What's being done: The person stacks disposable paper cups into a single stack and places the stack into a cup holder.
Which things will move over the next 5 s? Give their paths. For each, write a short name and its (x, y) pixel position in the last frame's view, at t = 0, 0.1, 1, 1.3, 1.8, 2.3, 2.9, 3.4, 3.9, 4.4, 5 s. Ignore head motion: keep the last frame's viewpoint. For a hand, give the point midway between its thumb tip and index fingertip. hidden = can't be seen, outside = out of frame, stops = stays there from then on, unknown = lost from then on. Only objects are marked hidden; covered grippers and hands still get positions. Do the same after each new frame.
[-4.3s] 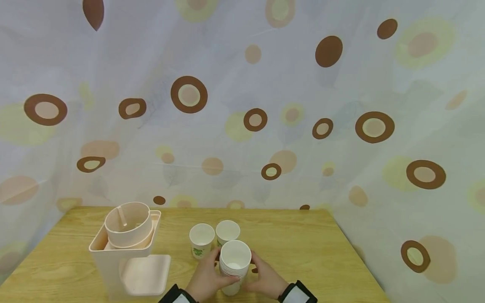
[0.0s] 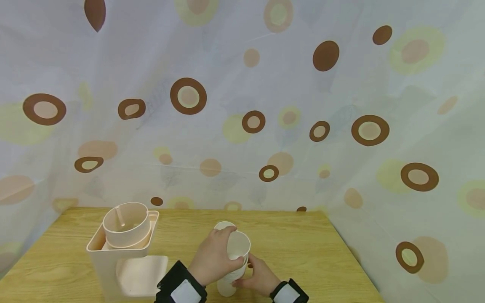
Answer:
stack of white paper cups: (230, 280) (230, 280) (230, 282) (230, 282) (230, 283) (231, 277) (231, 273) (231, 272) stops
white paper cup with green print: (238, 248) (238, 248) (238, 254) (239, 255) (238, 256) (236, 255) (233, 257) stops
white paper cup with green print: (224, 226) (224, 226) (224, 226) (224, 226) (224, 226) (224, 226) (224, 226) (225, 230) (224, 228) (209, 228) (204, 227)
left hand: (246, 239) (246, 239) (245, 246) (245, 248) (245, 249) (244, 241) (220, 229) (230, 229) (228, 227) (215, 229) (212, 228)

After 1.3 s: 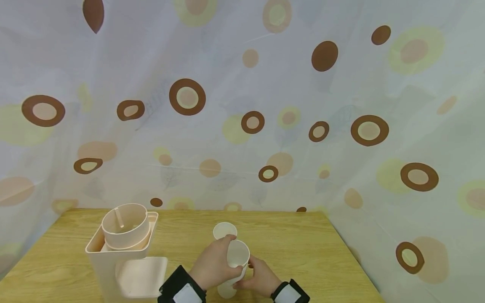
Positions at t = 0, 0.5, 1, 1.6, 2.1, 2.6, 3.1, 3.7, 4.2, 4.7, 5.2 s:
stack of white paper cups: (230, 283) (229, 284) (230, 278) (230, 274) (230, 273) stops
white paper cup with green print: (224, 230) (224, 230) (224, 230) (224, 230) (224, 231) (222, 230) (207, 230) (201, 230) (202, 226) (206, 223) (219, 224)
left hand: (244, 248) (244, 250) (243, 242) (220, 230) (229, 230) (228, 228) (214, 230) (212, 229) (213, 225) (219, 223) (230, 224)

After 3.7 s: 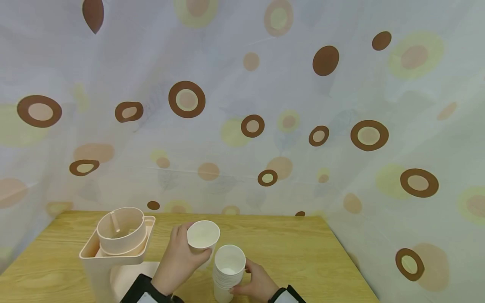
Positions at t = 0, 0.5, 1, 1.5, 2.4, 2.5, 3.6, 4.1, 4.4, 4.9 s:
white paper cup with green print: (203, 240) (204, 236) (210, 234) (221, 235) (231, 241) (232, 243) (232, 249) (232, 252) stops
left hand: (210, 234) (211, 230) (218, 228) (229, 229) (238, 236) (239, 237) (240, 245) (239, 249) stops

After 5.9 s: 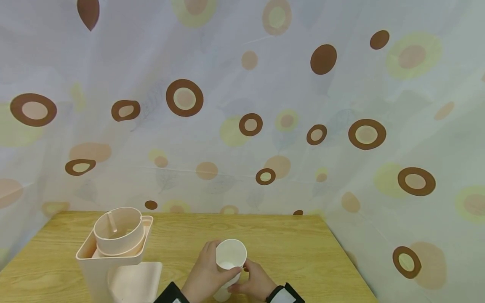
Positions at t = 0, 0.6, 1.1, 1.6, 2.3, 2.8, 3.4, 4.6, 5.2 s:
stack of white paper cups: (227, 281) (227, 279) (227, 279) (228, 278) (228, 269) (227, 270) (224, 269) (200, 246) (175, 225)
left hand: (239, 251) (237, 250) (236, 251) (234, 251) (236, 262) (235, 262) (232, 261) (208, 242) (185, 226)

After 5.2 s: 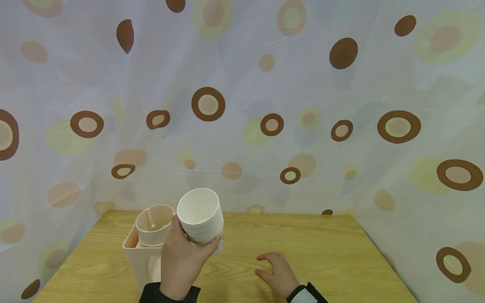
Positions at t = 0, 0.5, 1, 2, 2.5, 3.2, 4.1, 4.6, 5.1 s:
stack of white paper cups: (202, 220) (164, 207) (142, 204) (143, 205) (149, 206) (149, 206) stops
left hand: (212, 221) (177, 207) (155, 201) (157, 203) (160, 205) (160, 207) (161, 212) (161, 211) (159, 205)

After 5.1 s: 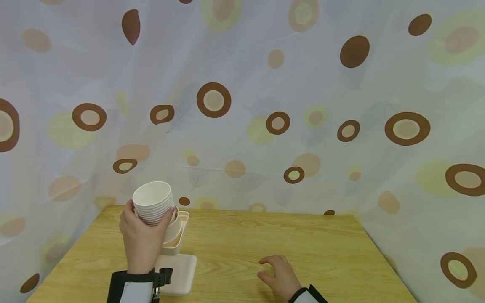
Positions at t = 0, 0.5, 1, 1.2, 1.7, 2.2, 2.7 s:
left hand: (163, 203) (165, 203) (163, 202) (162, 199) (162, 201) (169, 211) (169, 212)

